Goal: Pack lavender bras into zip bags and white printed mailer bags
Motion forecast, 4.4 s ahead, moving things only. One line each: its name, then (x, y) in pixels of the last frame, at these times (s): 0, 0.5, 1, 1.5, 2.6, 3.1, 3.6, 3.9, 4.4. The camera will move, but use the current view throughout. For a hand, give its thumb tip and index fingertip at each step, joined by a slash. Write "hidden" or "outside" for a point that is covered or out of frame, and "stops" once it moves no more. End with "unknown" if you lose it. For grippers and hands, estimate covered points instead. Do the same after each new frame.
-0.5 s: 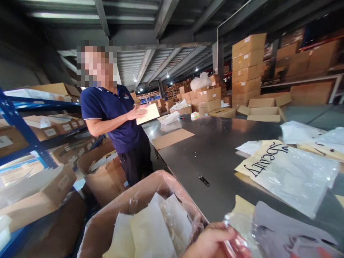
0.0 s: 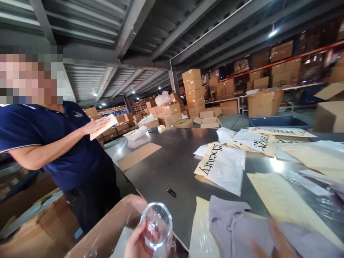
clear plastic cup insert: (156, 225) (182, 203) (183, 203) (218, 246) (205, 232) (195, 218) (193, 221) (182, 217) (160, 194)
clear plastic cup insert: hidden (212, 239) (222, 238) hidden outside (241, 256) outside (231, 255) (193, 197)
left hand: (149, 219)/(149, 222) (173, 206)/(171, 201) (171, 203)/(176, 201) (219, 245)/(219, 250) (202, 222)/(203, 220) (191, 224)/(193, 226) (187, 222)/(190, 228) (175, 217)/(174, 222) (159, 199)/(159, 199)

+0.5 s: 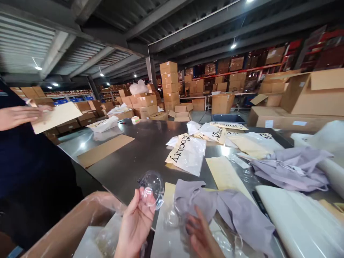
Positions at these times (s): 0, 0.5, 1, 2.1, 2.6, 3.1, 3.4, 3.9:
clear plastic cup insert: (151, 190) (151, 189) (179, 218) (170, 210) (162, 200) (160, 203) (150, 202) (128, 186)
clear plastic cup insert: (175, 214) (182, 211) hidden (202, 226) (195, 220) (196, 222) (188, 222) (161, 183)
left hand: (141, 195)/(139, 190) (140, 192)/(145, 189) (179, 217)/(179, 221) (168, 202)/(169, 200) (157, 206)/(159, 207) (154, 206)/(157, 210) (143, 204)/(142, 208) (127, 191)/(127, 191)

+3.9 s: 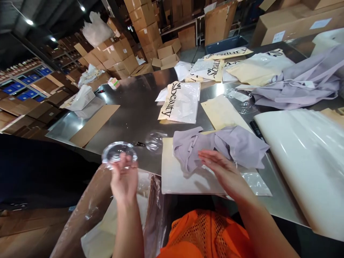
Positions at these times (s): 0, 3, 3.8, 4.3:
lavender bra with hang tag: (219, 147) (205, 157) (199, 161) (208, 128)
clear plastic cup insert: (119, 156) (144, 126) stops
clear plastic cup insert: (156, 142) (159, 127) stops
left hand: (118, 161)/(120, 160) (134, 140)/(130, 134) (165, 144)/(160, 129) (148, 169)/(148, 161)
right hand: (205, 158)/(202, 153) (304, 97)/(283, 108) (212, 176)/(205, 161) (203, 123)/(203, 129)

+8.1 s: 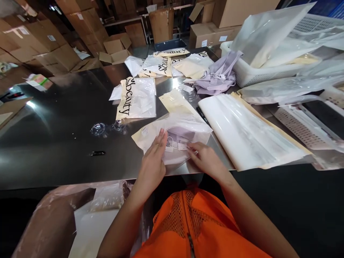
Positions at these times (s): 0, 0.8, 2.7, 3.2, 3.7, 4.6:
white and cream printed zip bag: (172, 138) (175, 137) (168, 145) (158, 140) (133, 133) (157, 132)
clear plastic cup insert: (98, 130) (98, 130) hidden (177, 89) (177, 89) (188, 95)
clear plastic cup insert: (118, 127) (118, 127) hidden (180, 91) (180, 91) (188, 90)
left hand: (156, 159)/(169, 131) (123, 143)/(121, 134) (143, 175)/(139, 167) (135, 165)/(133, 161) (93, 124)/(89, 123) (145, 156)/(153, 147)
right hand: (190, 150)/(187, 146) (185, 164)/(186, 159) unknown

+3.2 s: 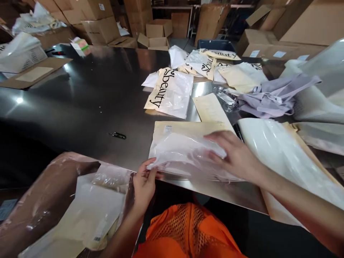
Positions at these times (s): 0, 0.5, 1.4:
white and cream printed zip bag: (191, 150) (178, 138) (183, 138)
left hand: (155, 164)/(151, 158) (146, 117)/(144, 115) (165, 158)/(174, 151)
right hand: (208, 148)/(205, 136) (195, 167)/(193, 152) (229, 104)/(233, 103)

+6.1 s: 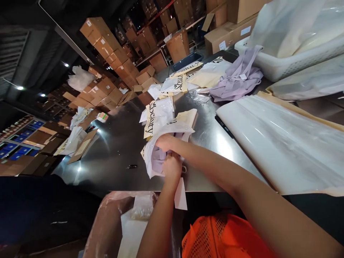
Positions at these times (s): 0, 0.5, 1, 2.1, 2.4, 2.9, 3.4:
lavender bra with hang tag: (160, 158) (168, 151) (161, 152) (165, 154) (169, 155) hidden hidden
white and cream printed zip bag: (167, 140) (159, 137) (153, 137) (162, 145) (162, 147) (165, 147) (159, 153)
left hand: (175, 155)/(175, 155) (157, 152)/(158, 151) (176, 146)/(178, 144) (147, 174)/(147, 182) (150, 174)/(149, 180) (152, 178)/(153, 185) (154, 180)/(159, 186)

